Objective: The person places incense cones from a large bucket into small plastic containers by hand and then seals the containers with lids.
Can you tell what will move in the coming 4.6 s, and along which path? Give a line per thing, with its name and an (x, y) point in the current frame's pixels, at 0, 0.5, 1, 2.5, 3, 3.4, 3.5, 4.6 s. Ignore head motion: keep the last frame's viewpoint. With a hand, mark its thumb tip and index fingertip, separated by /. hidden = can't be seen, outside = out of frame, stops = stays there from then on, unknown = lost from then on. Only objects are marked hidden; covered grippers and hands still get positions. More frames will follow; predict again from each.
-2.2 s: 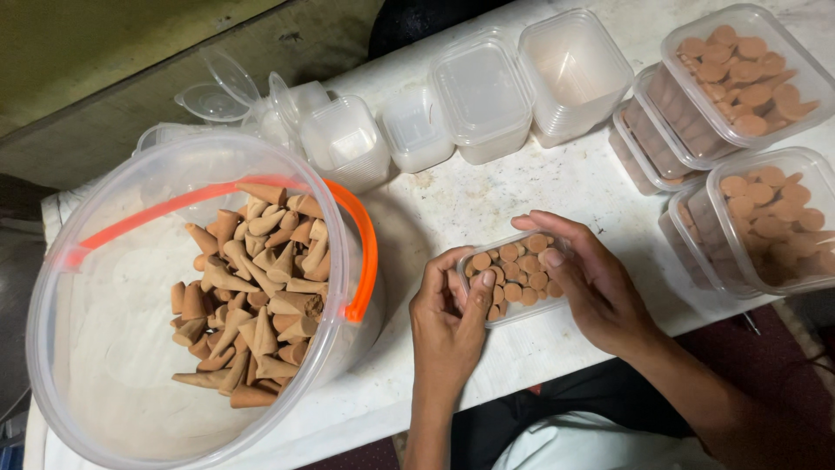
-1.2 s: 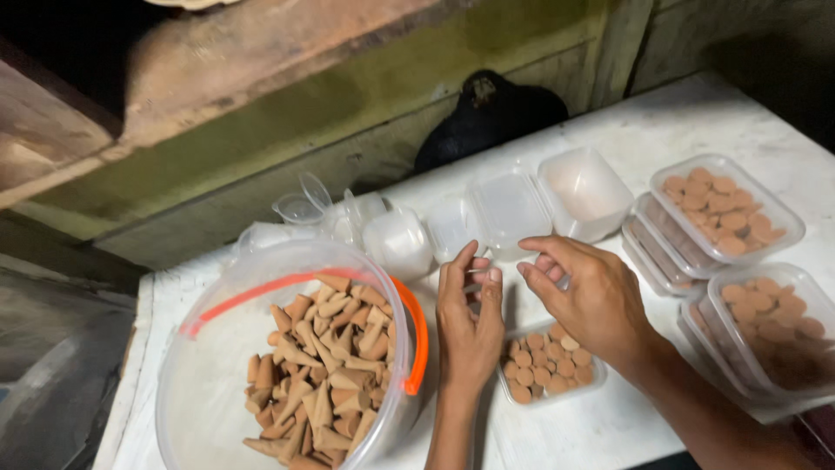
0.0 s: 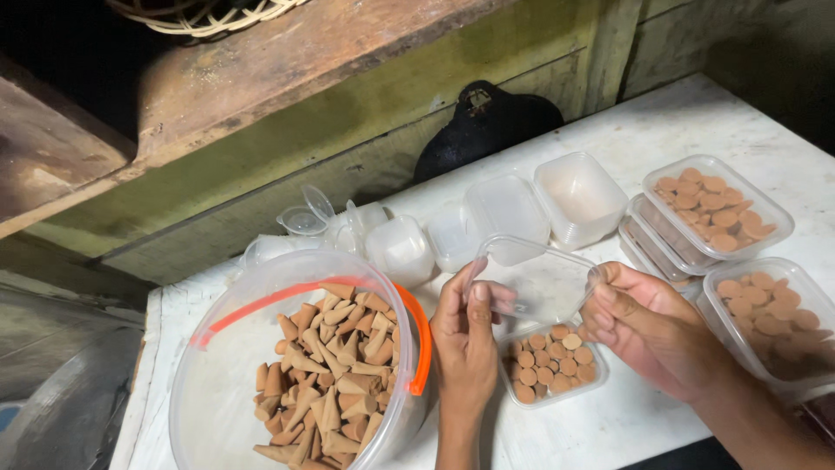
clear rectangular plastic lid: (532, 279) (531, 292) (545, 342) (562, 308) (535, 341) (549, 339) (543, 338) (545, 353)
left hand: (481, 296)/(486, 269) (482, 310)/(488, 285) (507, 365)/(481, 320) (532, 357)/(504, 308) (491, 356)/(480, 312) (497, 364)/(509, 349) (492, 363)/(507, 352) (502, 361)/(496, 339)
right hand: (600, 298)/(602, 309) (596, 299)/(583, 261) (598, 322)/(581, 303) (606, 316)/(611, 261) (579, 337)/(566, 294) (601, 349)/(598, 340) (601, 349)/(602, 348) (579, 335)/(570, 319)

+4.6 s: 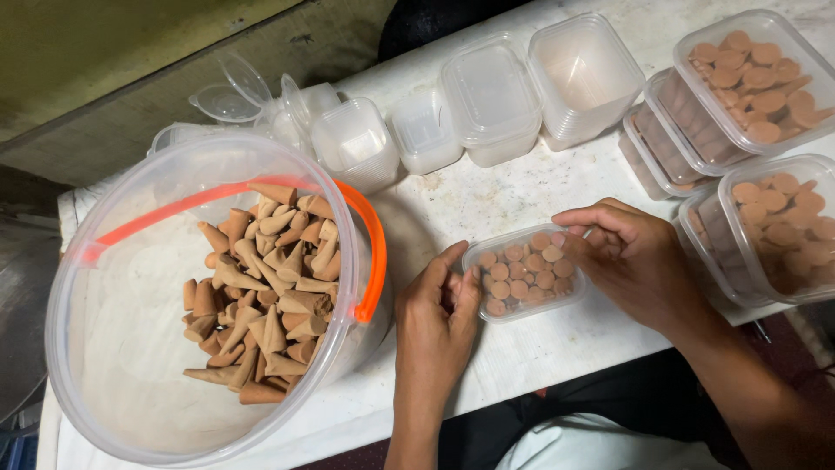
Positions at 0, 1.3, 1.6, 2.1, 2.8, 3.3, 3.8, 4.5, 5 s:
stack of sealed incense containers: (767, 235) (767, 235) (767, 235) (767, 235) (799, 231) (783, 245) stops
left hand: (475, 281)/(470, 255) (521, 333)/(494, 237) (518, 329)/(487, 235) (808, 324)/(706, 230) outside/(731, 222) outside/(729, 254) (500, 308)/(460, 252) (510, 329)/(466, 248) (496, 316)/(455, 247)
right hand: (565, 250)/(557, 232) (548, 329)/(521, 240) (548, 329)/(524, 235) outside outside/(821, 180) outside (610, 278)/(592, 221) (591, 308)/(568, 229) (555, 308)/(553, 230)

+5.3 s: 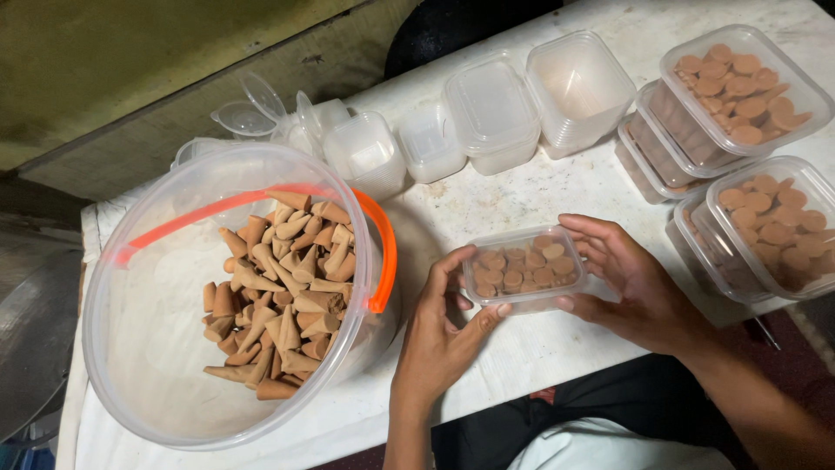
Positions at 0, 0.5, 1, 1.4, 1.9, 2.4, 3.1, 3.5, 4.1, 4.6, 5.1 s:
small clear container of incense cones: (523, 270) (553, 266) (734, 246) outside outside outside outside outside outside outside outside
clear rectangular plastic lid: (523, 265) (554, 262) (738, 243) outside outside outside outside outside outside outside outside
stack of sealed incense containers: (759, 235) (759, 235) (759, 235) (759, 235) (759, 235) (759, 235) (795, 249) (784, 257) outside outside outside
left hand: (506, 314)/(477, 257) (525, 313)/(476, 228) (686, 269)/(661, 205) (778, 257)/(740, 219) (780, 240)/(743, 202) (778, 233)/(738, 189) outside/(772, 201) (748, 258)/(667, 212) (829, 257)/(709, 216) (821, 280)/(725, 234) (718, 248)/(641, 215)
right hand: (562, 312)/(563, 229) (588, 333)/(616, 214) (707, 334)/outside (781, 308)/outside (775, 297)/outside (807, 327)/outside outside/(813, 226) outside/(782, 183) outside/(788, 203) outside/(785, 206) outside/(787, 173)

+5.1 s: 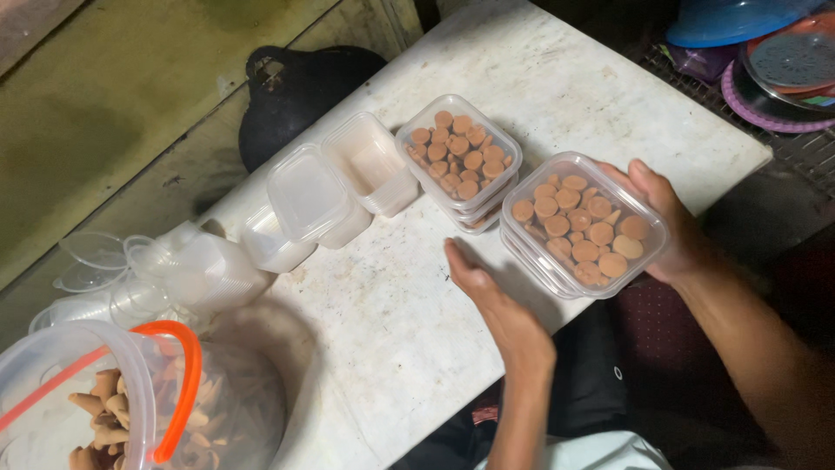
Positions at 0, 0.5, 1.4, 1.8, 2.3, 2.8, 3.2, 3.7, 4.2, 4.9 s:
small clear container of incense cones: (583, 227) (583, 227) (583, 227) (583, 227) (587, 212) (589, 210) (581, 207) (573, 211) stops
clear rectangular plastic lid: (586, 223) (586, 223) (586, 223) (586, 223) (590, 208) (592, 206) (584, 204) (575, 206) stops
stack of sealed incense containers: (560, 258) (560, 258) (560, 258) (560, 258) (560, 240) (557, 238) (563, 234) (558, 238) stops
stack of sealed incense containers: (458, 162) (461, 149) (483, 135) stops
left hand: (473, 281)/(445, 253) (450, 220)/(427, 197) (476, 215)/(445, 191) (472, 234)/(444, 211) (536, 273)/(492, 239) (529, 283)/(472, 231) (564, 272)/(504, 215) (534, 290)/(474, 225) (358, 298)/(363, 259) (365, 250)/(343, 208)
right hand: (627, 170)/(554, 178) (588, 148)/(528, 153) (613, 151)/(552, 165) (628, 162)/(563, 178) (647, 175)/(582, 174) (691, 176)/(621, 148) (669, 192)/(602, 183) (695, 175)/(613, 156) (429, 310)/(402, 277) (374, 209)/(363, 200)

